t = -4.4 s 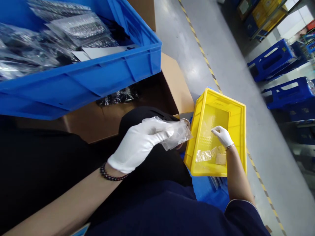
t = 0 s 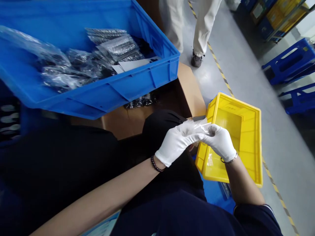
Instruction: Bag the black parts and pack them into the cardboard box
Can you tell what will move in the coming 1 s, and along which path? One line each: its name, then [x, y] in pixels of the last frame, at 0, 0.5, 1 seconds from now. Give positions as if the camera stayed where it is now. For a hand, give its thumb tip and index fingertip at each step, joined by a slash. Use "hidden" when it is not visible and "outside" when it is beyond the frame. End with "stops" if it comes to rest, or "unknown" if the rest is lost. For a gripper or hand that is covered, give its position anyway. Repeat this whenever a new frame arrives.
bunch of clear plastic bags: [196, 129] [192, 125] [188, 121]

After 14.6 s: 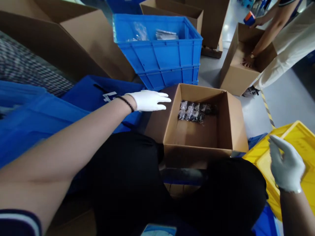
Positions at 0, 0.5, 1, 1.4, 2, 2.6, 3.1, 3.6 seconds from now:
left hand: [167, 106]/[170, 101] [171, 111]/[174, 106] stops
right hand: [266, 144]/[266, 137] [208, 113]/[209, 107] [194, 107]/[194, 103] [179, 110]/[180, 103] [177, 121]/[181, 113] [177, 121]/[181, 113] [180, 107]/[185, 104] [202, 104]/[207, 102]

